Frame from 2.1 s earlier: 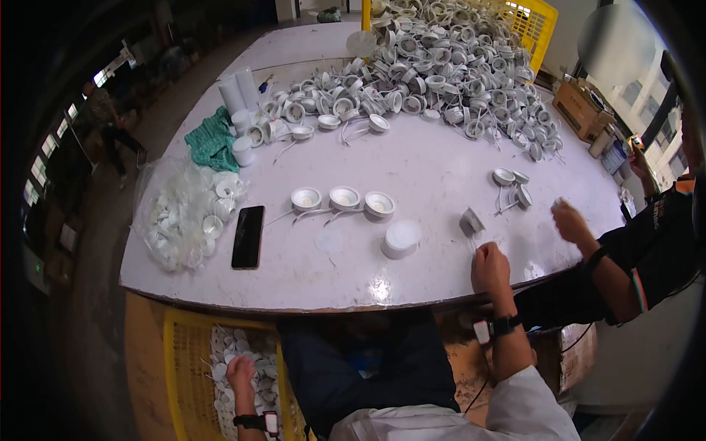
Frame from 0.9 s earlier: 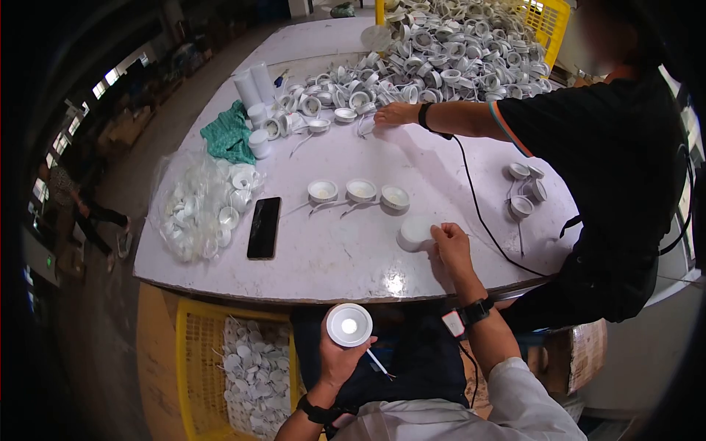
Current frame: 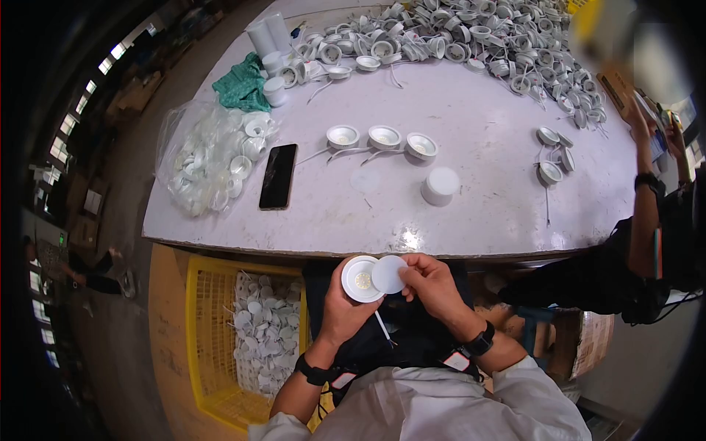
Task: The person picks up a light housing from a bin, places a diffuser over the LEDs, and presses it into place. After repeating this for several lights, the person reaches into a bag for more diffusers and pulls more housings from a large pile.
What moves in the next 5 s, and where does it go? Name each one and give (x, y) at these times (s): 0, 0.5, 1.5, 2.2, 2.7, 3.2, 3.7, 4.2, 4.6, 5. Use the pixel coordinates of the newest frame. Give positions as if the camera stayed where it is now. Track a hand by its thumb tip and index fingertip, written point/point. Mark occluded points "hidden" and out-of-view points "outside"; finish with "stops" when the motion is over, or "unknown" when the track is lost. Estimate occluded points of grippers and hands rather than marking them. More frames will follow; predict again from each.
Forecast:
white light housing with wire: (362, 279) (368, 284) (287, 291) hidden hidden hidden hidden hidden hidden hidden
white light housing with wire: (549, 172) (549, 172) (549, 172) (508, 202) (383, 264) (365, 279) (372, 284) (376, 279) (366, 279) (377, 281)
round white diffuser disc: (388, 275) (369, 284) (287, 289) hidden hidden hidden hidden hidden hidden hidden
round white diffuser disc: hidden hidden hidden hidden hidden (444, 180) (460, 187) (419, 259) (411, 274) (394, 276)
left hand: (381, 298)/(357, 259) (377, 295)/(359, 261) (293, 293)/(282, 275) (316, 294)/(317, 286) (398, 286)/(372, 247) (383, 300)/(360, 262) (387, 304)/(367, 266) (390, 302)/(365, 261) (379, 301)/(358, 259) (391, 304)/(370, 257)
right hand: (402, 267)/(396, 261) (383, 279)/(383, 273) (529, 194)/(537, 191) (517, 229)/(518, 226) (402, 296)/(403, 285) (453, 180)/(462, 190) (472, 184)/(472, 188) (430, 262)/(425, 247) (424, 281)/(422, 273) (402, 276)/(398, 267)

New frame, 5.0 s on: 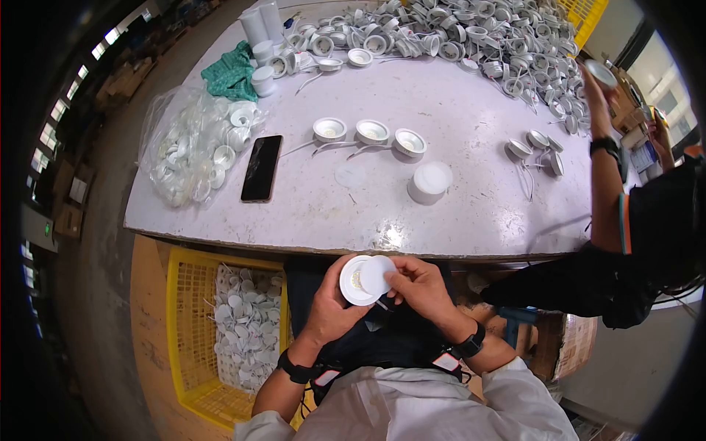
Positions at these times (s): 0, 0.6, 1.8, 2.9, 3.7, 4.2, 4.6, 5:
white light housing with wire: (518, 150) (518, 150) (486, 180) (348, 279) (367, 274) (346, 274) (348, 274) (354, 274)
round white diffuser disc: hidden hidden hidden (445, 185) (419, 232) (391, 266) (386, 266) (355, 274)
left hand: (373, 304)/(354, 255) (373, 290)/(360, 258) (312, 290)/(312, 275) (368, 300)/(345, 261) (380, 296)/(363, 257) (367, 295)/(342, 255) (366, 296)/(344, 253) (362, 286)/(350, 253)
right hand: (385, 275)/(382, 265) (377, 278)/(383, 270) (492, 226)/(489, 233) (455, 185)/(456, 192) (429, 235)/(429, 222) (404, 276)/(402, 268) (399, 278)/(396, 266) (378, 295)/(367, 279)

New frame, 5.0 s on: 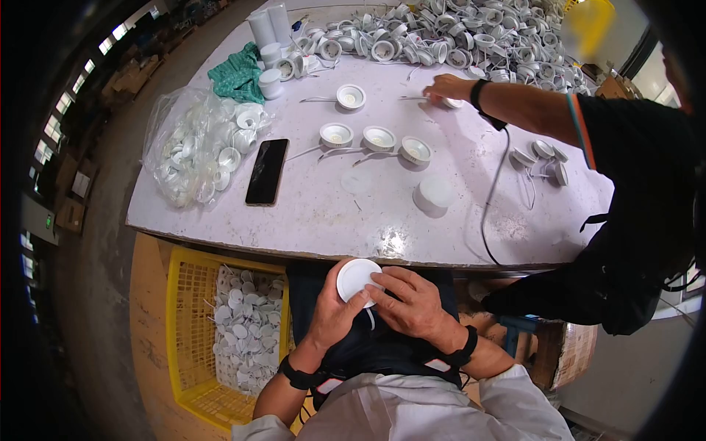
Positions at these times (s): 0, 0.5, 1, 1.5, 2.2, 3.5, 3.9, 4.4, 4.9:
white light housing with wire: (360, 282) (360, 283) (239, 298) hidden hidden hidden hidden hidden hidden
white light housing with wire: (522, 158) (522, 158) (522, 158) (525, 185) (333, 264) (377, 279) (378, 284) (378, 283) (364, 289)
round white diffuser disc: (360, 281) (360, 283) (239, 297) hidden hidden hidden hidden hidden hidden
round white diffuser disc: hidden hidden hidden hidden hidden (386, 283) (379, 285) (378, 283) (360, 290)
left hand: (366, 293)/(355, 260) (359, 286)/(354, 262) (244, 300)/(236, 288) (311, 303)/(310, 285) (354, 285)/(317, 240) (383, 302)/(371, 258) (382, 303)/(373, 260) (379, 294)/(371, 261) (362, 287)/(355, 270)
right hand: (382, 302)/(372, 286) (381, 302)/(371, 289) (541, 186)/(550, 184) (519, 227)/(511, 230) (408, 284)/(411, 265) (407, 296)/(400, 284) (395, 305)/(385, 287) (397, 306)/(387, 287) (386, 312)/(376, 293)

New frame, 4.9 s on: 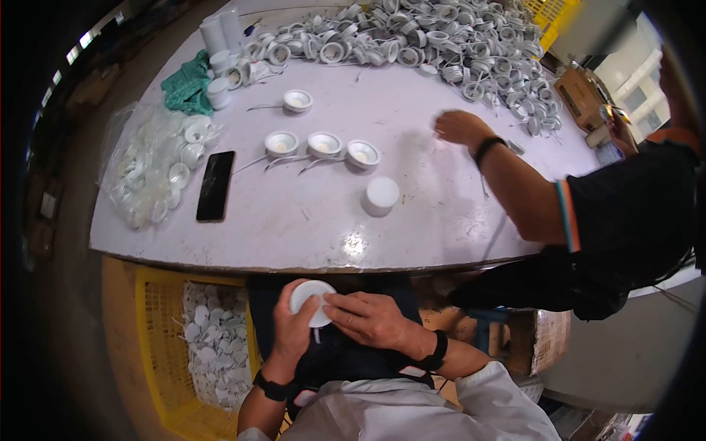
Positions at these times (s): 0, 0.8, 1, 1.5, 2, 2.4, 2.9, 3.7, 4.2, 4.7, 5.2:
white light housing with wire: hidden (484, 152) (464, 171) (421, 253) (352, 282) (335, 298) (338, 295) (332, 298) (322, 286) (314, 285) (310, 288)
round white diffuser disc: hidden hidden hidden hidden hidden (383, 191) (390, 210) (397, 199) (371, 252) (359, 270) (341, 279)
left hand: (315, 299)/(307, 282) (199, 361)/(189, 360) (199, 350)/(194, 347) (373, 323)/(363, 287) (372, 297)/(348, 268) (353, 313)/(330, 282) (355, 312)/(333, 278) (349, 313)/(328, 283) (340, 303)/(315, 267) (331, 303)/(303, 263) (329, 309)/(300, 262)
right hand: (341, 323)/(328, 305) (481, 190)/(482, 185) (469, 215)/(470, 212) (421, 310)/(418, 300) (400, 297)/(404, 283) (393, 189)/(403, 201) (410, 209)/(409, 211) (407, 201)/(407, 205) (383, 259)/(381, 251) (375, 280)/(369, 268) (353, 282)/(347, 270)

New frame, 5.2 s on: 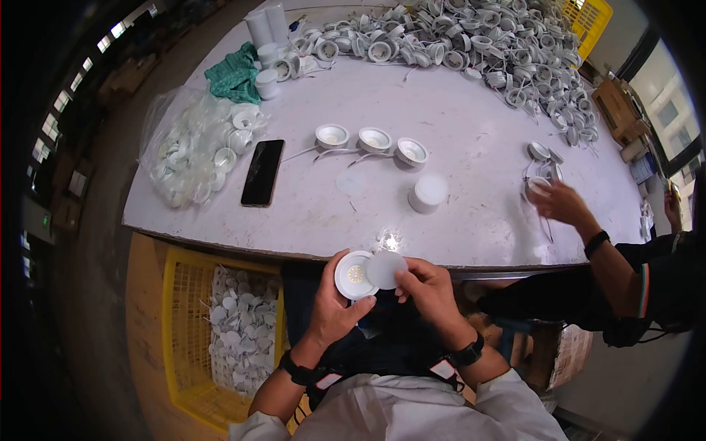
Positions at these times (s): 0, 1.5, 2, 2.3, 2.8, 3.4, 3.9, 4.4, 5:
white light housing with wire: (535, 189) (538, 190) (382, 253) (326, 277) (343, 287) (379, 278) (360, 273) (357, 273) (349, 265)
round white diffuser disc: hidden hidden hidden hidden (451, 196) (424, 247) (418, 263) (406, 270) (384, 284)
left hand: (371, 298)/(347, 251) (217, 323)/(211, 319) (388, 298)/(362, 248) (352, 297)/(330, 265) (366, 308)/(344, 275) (389, 303)/(368, 261) (375, 296)/(351, 255) (372, 295)/(346, 252) (372, 284)/(331, 243)
right hand: (398, 274)/(392, 262) (540, 215)/(544, 217) (403, 285)/(403, 283) (421, 228)/(434, 210) (460, 198)/(461, 199) (431, 254)/(433, 245) (425, 275)/(428, 267) (417, 284)/(416, 275) (396, 297)/(395, 287)

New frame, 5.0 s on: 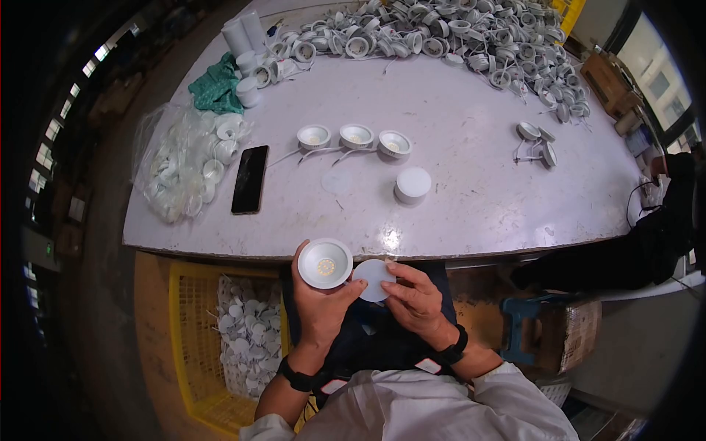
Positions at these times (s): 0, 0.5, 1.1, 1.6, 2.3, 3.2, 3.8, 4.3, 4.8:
white light housing with wire: (325, 265) (332, 262) (332, 264) (356, 272) (357, 274) (226, 317) (219, 364) hidden hidden
white light housing with wire: (548, 154) (548, 154) (548, 154) (548, 154) (548, 154) (555, 148) (551, 168) (362, 285) (319, 293)
round white diffuser disc: (373, 280) (373, 277) (385, 263) (357, 271) (357, 274) (225, 316) (219, 364) hidden hidden
left hand: (360, 281)/(317, 243) (358, 279)/(335, 248) (357, 282)/(330, 248) (372, 284)/(349, 249) (354, 274)/(353, 249) (232, 331)/(214, 305) (217, 363)/(211, 359) (317, 339)/(297, 296) (340, 313)/(320, 273)
right hand: (387, 292)/(383, 283) (386, 289)/(383, 277) (398, 262)/(389, 265) (382, 290)/(369, 271) (378, 295)/(366, 280) (546, 156)/(553, 151) (550, 175)/(560, 168) (379, 301)/(373, 257) (411, 201)/(425, 183)

